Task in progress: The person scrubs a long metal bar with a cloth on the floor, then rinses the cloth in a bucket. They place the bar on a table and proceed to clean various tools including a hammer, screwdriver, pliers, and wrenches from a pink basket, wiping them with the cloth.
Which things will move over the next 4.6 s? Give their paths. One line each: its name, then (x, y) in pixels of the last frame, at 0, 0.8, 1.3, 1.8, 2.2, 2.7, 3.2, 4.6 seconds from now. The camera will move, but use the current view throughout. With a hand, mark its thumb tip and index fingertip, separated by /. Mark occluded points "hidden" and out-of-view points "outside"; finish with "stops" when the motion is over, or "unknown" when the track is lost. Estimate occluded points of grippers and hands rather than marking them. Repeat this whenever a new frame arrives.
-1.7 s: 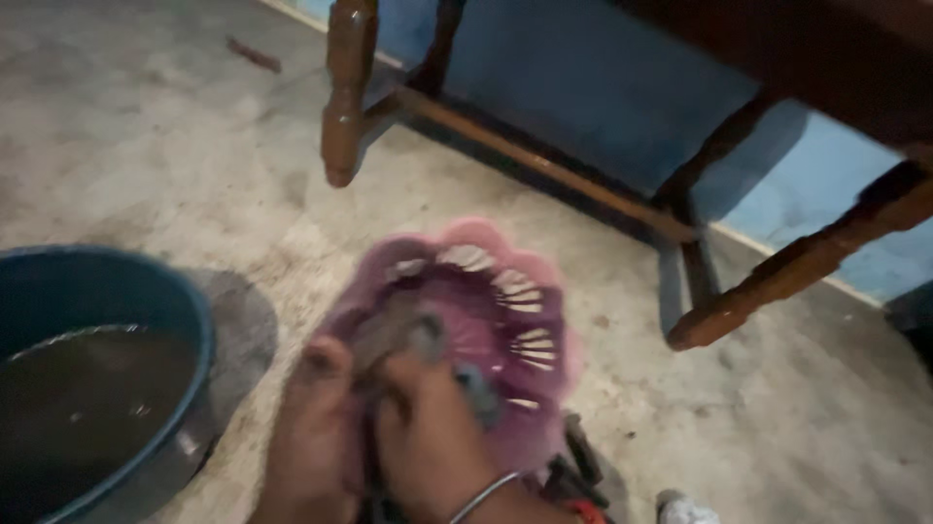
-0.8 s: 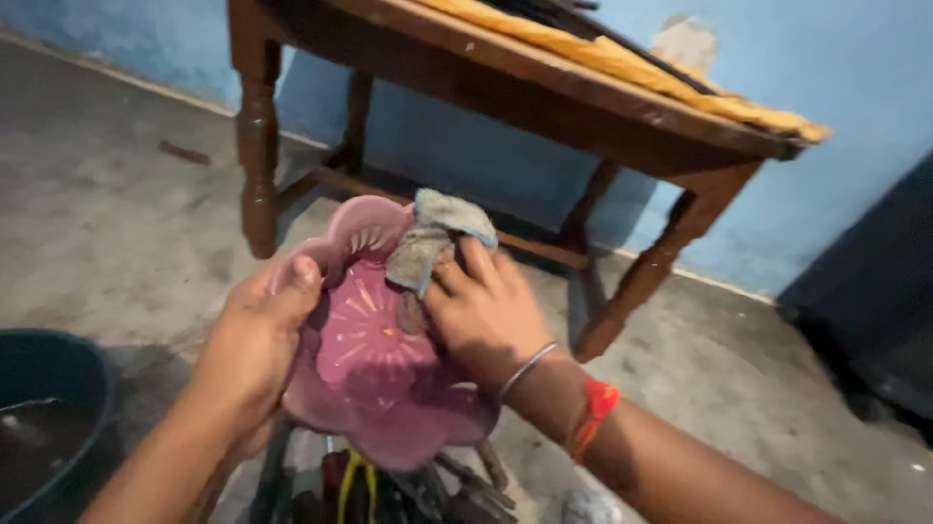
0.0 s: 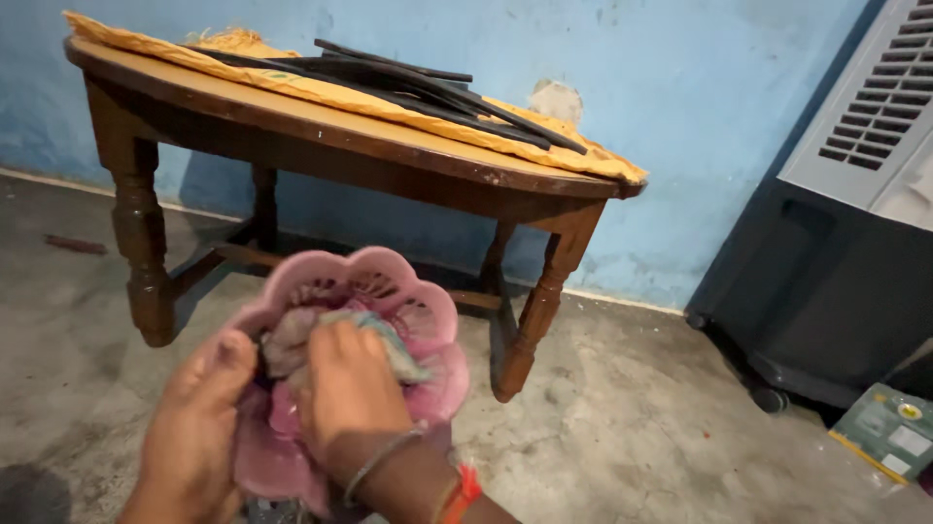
pink flower-shaped plastic basket: (354, 364) (324, 308) (285, 358) (302, 336) (266, 343) (302, 421) (320, 368) (322, 325)
grey cleaning cloth: (343, 338) (352, 296) (258, 409) (257, 397) (356, 368) (333, 325) (388, 322) (282, 383)
left hand: (230, 334)/(280, 311) (232, 301)/(268, 265) (166, 325)/(216, 306) (165, 325)/(213, 301) (137, 316)/(190, 289) (238, 387)/(235, 367) (258, 341)/(265, 321) (236, 352)/(288, 348)
right hand: (309, 394)/(316, 355) (356, 281)/(362, 289) (285, 458)/(263, 420) (206, 466)/(196, 442) (373, 405)/(356, 339) (366, 318)/(356, 281) (401, 328)/(413, 295) (286, 438)/(283, 372)

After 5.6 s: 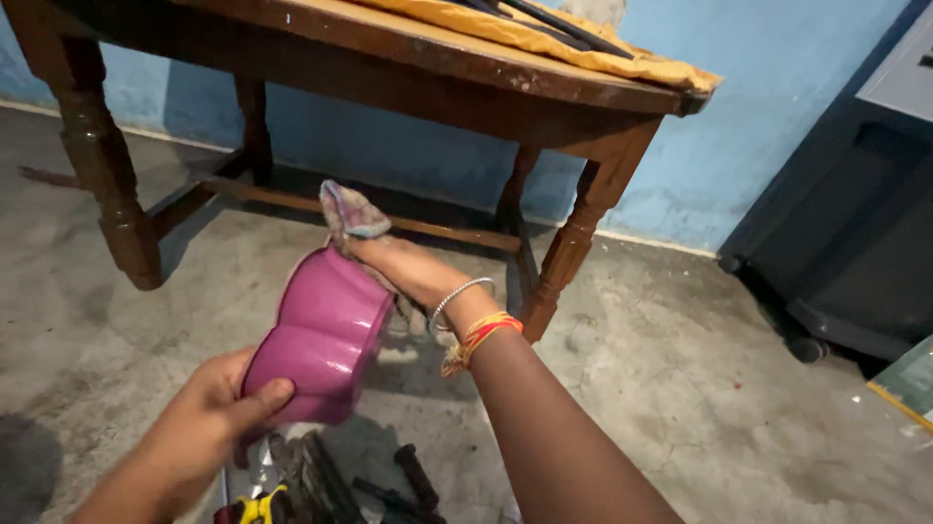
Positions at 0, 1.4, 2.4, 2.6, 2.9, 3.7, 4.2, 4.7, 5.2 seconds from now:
pink flower-shaped plastic basket: (321, 338) (244, 298) (222, 271) (206, 245) (227, 264) (103, 216) (334, 280) (491, 341) (489, 339)
grey cleaning cloth: (357, 226) (354, 279) (365, 347) (366, 322) (392, 328) (352, 340) (483, 354) (557, 353) (588, 345)
left hand: (295, 387)/(309, 375) (155, 318)/(191, 297) (121, 277)/(163, 257) (180, 249)/(176, 223) (276, 345)/(294, 298) (191, 352)/(208, 286) (348, 355)/(325, 251) (423, 417)/(422, 373) (438, 438)/(441, 395)
right hand: (346, 245)/(344, 234) (349, 316)/(375, 252) (388, 309)/(382, 314) (391, 282)/(360, 282) (406, 282)/(375, 292) (319, 278)/(324, 268) (456, 290)/(460, 282) (529, 364)/(538, 366) (587, 363)/(607, 356)

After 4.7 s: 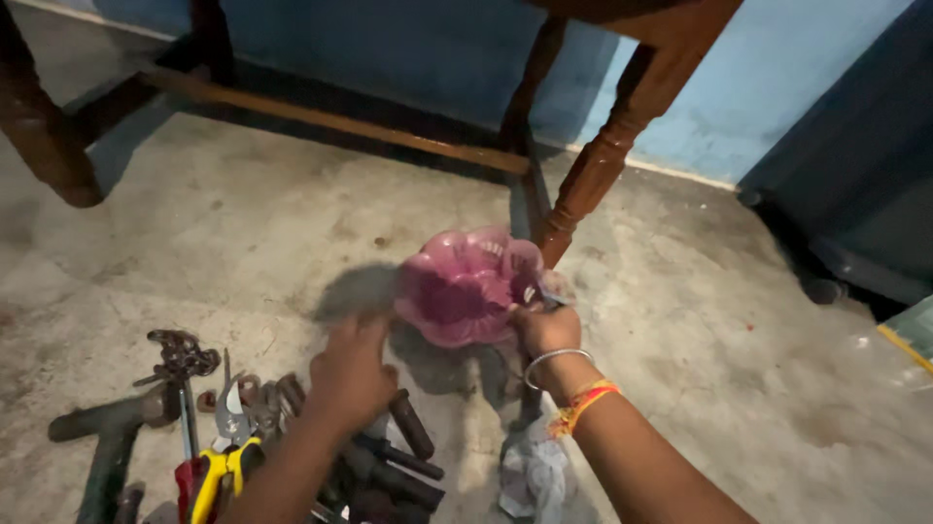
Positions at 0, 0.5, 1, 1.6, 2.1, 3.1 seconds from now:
grey cleaning cloth: (545, 298) (580, 290) (464, 333) (490, 305) outside hidden
thick dark metal bolt: (411, 425) (411, 425) (426, 415) (367, 363) outside hidden
left hand: (389, 370)/(388, 320) (407, 391)/(411, 344) (408, 406)/(426, 391) (369, 371)/(353, 348) outside unknown
right hand: (513, 310)/(523, 311) (578, 309)/(601, 302) (505, 267)/(485, 264) (495, 271)/(478, 277) outside unknown

